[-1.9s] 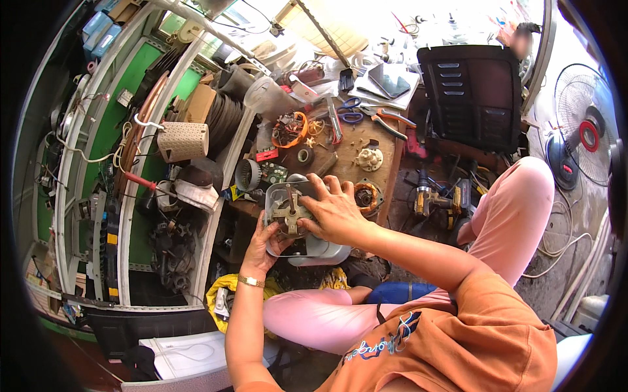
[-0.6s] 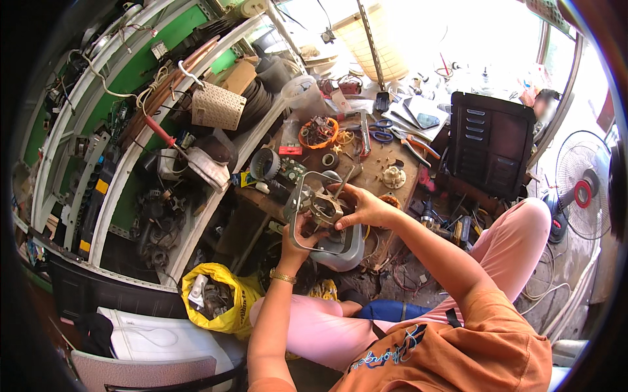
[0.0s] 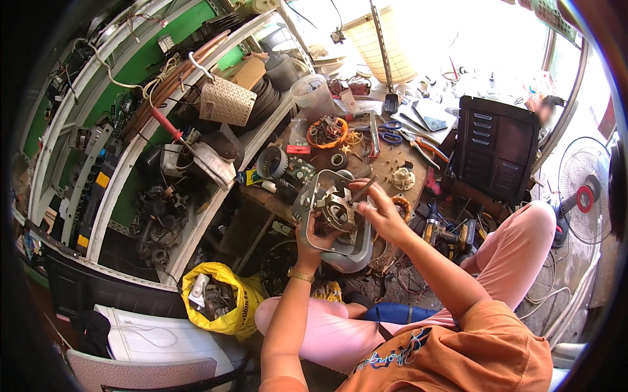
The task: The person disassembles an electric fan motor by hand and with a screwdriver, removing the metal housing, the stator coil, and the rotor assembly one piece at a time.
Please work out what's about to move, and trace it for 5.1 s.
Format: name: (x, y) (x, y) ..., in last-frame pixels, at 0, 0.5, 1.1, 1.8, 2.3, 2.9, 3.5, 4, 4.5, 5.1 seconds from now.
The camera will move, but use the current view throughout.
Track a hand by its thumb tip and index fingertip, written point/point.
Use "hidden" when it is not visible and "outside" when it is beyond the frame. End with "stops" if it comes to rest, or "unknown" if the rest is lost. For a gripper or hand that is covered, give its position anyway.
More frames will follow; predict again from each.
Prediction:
metal rotor with long shaft: (335, 214) (335, 217) (341, 218) (337, 216) (334, 215) (333, 222) (327, 233) (326, 235) stops
left hand: (344, 231)/(326, 210) (347, 230)/(331, 207) (342, 232)/(332, 211) (342, 229)/(334, 208) (348, 224)/(336, 201) (338, 231)/(334, 213) (331, 241)/(330, 223) (337, 246)/(328, 227) (333, 243)/(331, 225) (331, 243)/(327, 229)
right hand: (356, 207)/(354, 186) (370, 203)/(364, 202) (352, 237)/(358, 196) (347, 226)/(352, 175) (346, 222)/(345, 191) stops

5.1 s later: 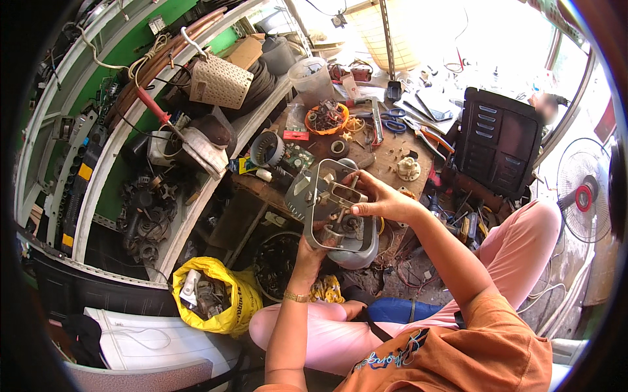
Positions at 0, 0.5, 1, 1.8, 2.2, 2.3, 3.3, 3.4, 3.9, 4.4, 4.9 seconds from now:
metal rotor with long shaft: (327, 233) (325, 233) (322, 235) (308, 256) (282, 146) (322, 127) (359, 152) stops
yellow patterned cloth: (327, 289) (327, 289) (327, 289) (327, 289) (327, 289) (327, 289) hidden hidden (323, 291) (334, 280) (362, 295)
left hand: (334, 238)/(329, 222) (331, 235)/(329, 221) (332, 243)/(321, 222) (308, 263)/(307, 250) (292, 157)/(283, 135) (328, 140)/(321, 123) (404, 287)/(393, 279) (364, 295)/(352, 301) (318, 271)/(322, 272) (353, 292)/(345, 285) (356, 289)/(367, 275)
right hand: (351, 213)/(344, 183) (349, 218)/(343, 181) (350, 218)/(342, 180) (350, 219)/(342, 180) (431, 194)/(428, 165) (443, 197)/(438, 169) (475, 197)/(472, 183) (467, 208)/(462, 196) (391, 290)/(378, 288) (338, 295)/(333, 294) (389, 328)/(381, 319)

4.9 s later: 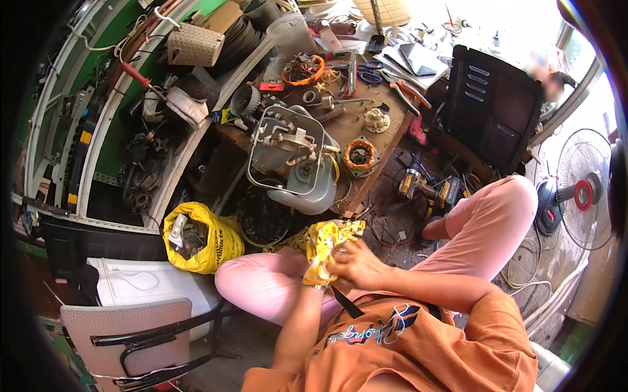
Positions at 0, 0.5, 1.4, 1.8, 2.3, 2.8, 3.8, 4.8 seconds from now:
stator with copper coil: (360, 155) (360, 155) (360, 155) (360, 155) (358, 157) (369, 144) (374, 156) (409, 167)
yellow patterned cloth: (328, 245) (335, 238) (356, 230) stops
left hand: (317, 236)/(330, 224) (365, 260)/(368, 256) (270, 141)/(260, 125) (266, 142)/(256, 126) (266, 139)/(255, 122) (267, 135)/(261, 120) (261, 142)/(252, 123) (254, 144)/(255, 137)
right hand: (340, 281)/(332, 270) (348, 232)/(358, 238) (301, 133)/(299, 121) (337, 171)/(340, 137) (352, 175)/(354, 133) (366, 166)/(364, 129) (371, 179)/(367, 142) (404, 190)/(398, 154)

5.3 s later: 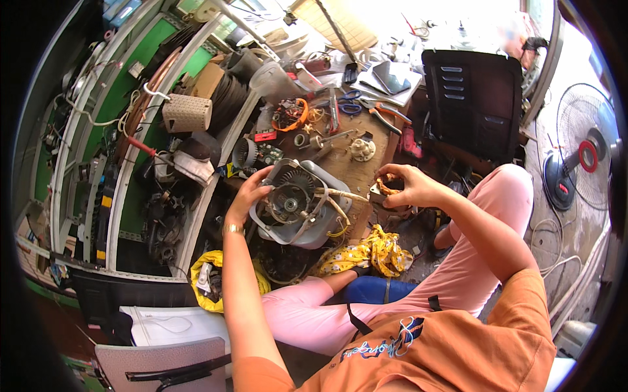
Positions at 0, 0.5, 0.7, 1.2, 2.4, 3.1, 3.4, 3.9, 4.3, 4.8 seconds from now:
stator with copper coil: (389, 186) (378, 186) (384, 182) (391, 178) (381, 181) (352, 189) (336, 195) (306, 200) (295, 204) (290, 206)
left hand: (270, 188)/(275, 169) (287, 178)/(288, 162) (278, 173)/(284, 157) (275, 178)/(277, 175) (265, 181)/(267, 169) (282, 174)/(288, 178) (282, 175)/(289, 180) (274, 180)/(284, 181) (285, 206)/(286, 192) (309, 207)/(310, 192)
right hand: (387, 204)/(380, 179) (376, 204)/(371, 180) (375, 202)/(372, 178) (371, 198)/(369, 173) (366, 200)/(367, 175) (348, 209)/(350, 173) (340, 212)/(344, 180) (322, 209)/(321, 178) (323, 210)/(315, 180) (319, 209)/(312, 176)

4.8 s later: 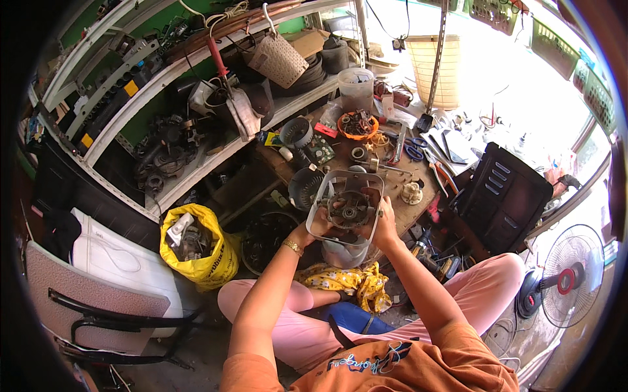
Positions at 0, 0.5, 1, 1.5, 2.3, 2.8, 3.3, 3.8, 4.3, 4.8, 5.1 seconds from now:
gray fan base with pivoting frame and motor bracket: (345, 213) (345, 211) (344, 212) (343, 213) (342, 213) (344, 217) (344, 218) (350, 218) (368, 211) (383, 212) (381, 213)
stator with copper coil: (348, 212) (346, 212) (345, 211) (344, 214) (339, 212) (342, 215) (336, 221) (304, 233) (303, 244) (292, 257) (282, 267)
gray vented plastic motor cover: (306, 188) (306, 188) (306, 188) (306, 188) (306, 188) (306, 188) (306, 188) (306, 188) (306, 188) (319, 242) (317, 246)
left hand: (346, 218)/(349, 205) (337, 223)/(340, 210) (348, 225)/(349, 194) (339, 224)/(343, 199) (336, 221)/(338, 204) (336, 227)/(330, 209) (333, 238)/(323, 212) (313, 252)/(298, 238) (312, 266)/(296, 250) (299, 279)/(283, 262) (276, 288)/(272, 265)
right hand: (353, 225)/(366, 193) (347, 226)/(357, 193) (353, 224)/(362, 189) (351, 232)/(359, 195) (364, 217)/(355, 210) (368, 225)/(356, 206) (370, 228)/(354, 212) (378, 220)/(358, 210) (407, 192)/(393, 195) (400, 189)/(388, 184) (399, 195)/(385, 188)

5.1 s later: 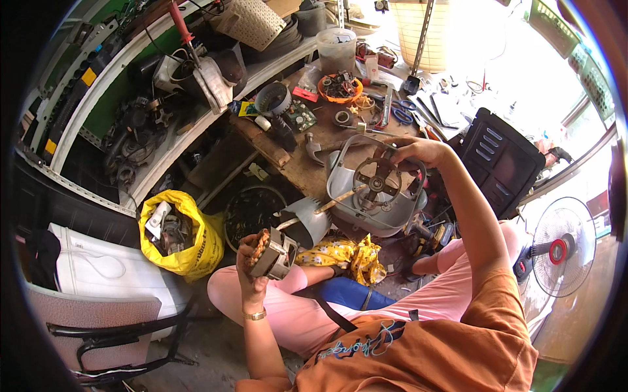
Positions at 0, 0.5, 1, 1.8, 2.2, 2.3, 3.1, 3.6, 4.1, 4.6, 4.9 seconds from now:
gray fan base with pivoting frame and motor bracket: (377, 183) (374, 193) (374, 193) (363, 192) (364, 193) (364, 193) (364, 193) (364, 193) (364, 193) (350, 171) (350, 201)
stator with copper coil: (272, 254) (312, 293) (321, 314) (294, 274) (253, 262) (240, 255) (276, 239) (293, 253) (319, 276) (297, 276) (288, 283)
gray vented plastic motor cover: (305, 221) (324, 245) (360, 266) (324, 243) (315, 241) (314, 231) (322, 239) (324, 239) (309, 241) (297, 236) (324, 268)
left hand: (269, 279)/(260, 252) (295, 318)/(303, 285) (299, 305)/(312, 291) (270, 296)/(281, 256) (219, 281)/(234, 228) (212, 276)/(230, 217) (250, 253)/(286, 223) (262, 268)/(290, 239) (314, 307)/(312, 257) (284, 308)/(286, 270) (264, 317)/(277, 269)
right hand: (393, 162)/(376, 155) (401, 146)/(396, 141) (419, 240)/(442, 213) (383, 219)/(397, 201) (404, 220)/(427, 186) (410, 219)/(431, 193) (353, 275)/(349, 262) (389, 243)/(388, 238) (433, 164)/(437, 141) (375, 170)/(384, 129) (343, 187)/(340, 166)

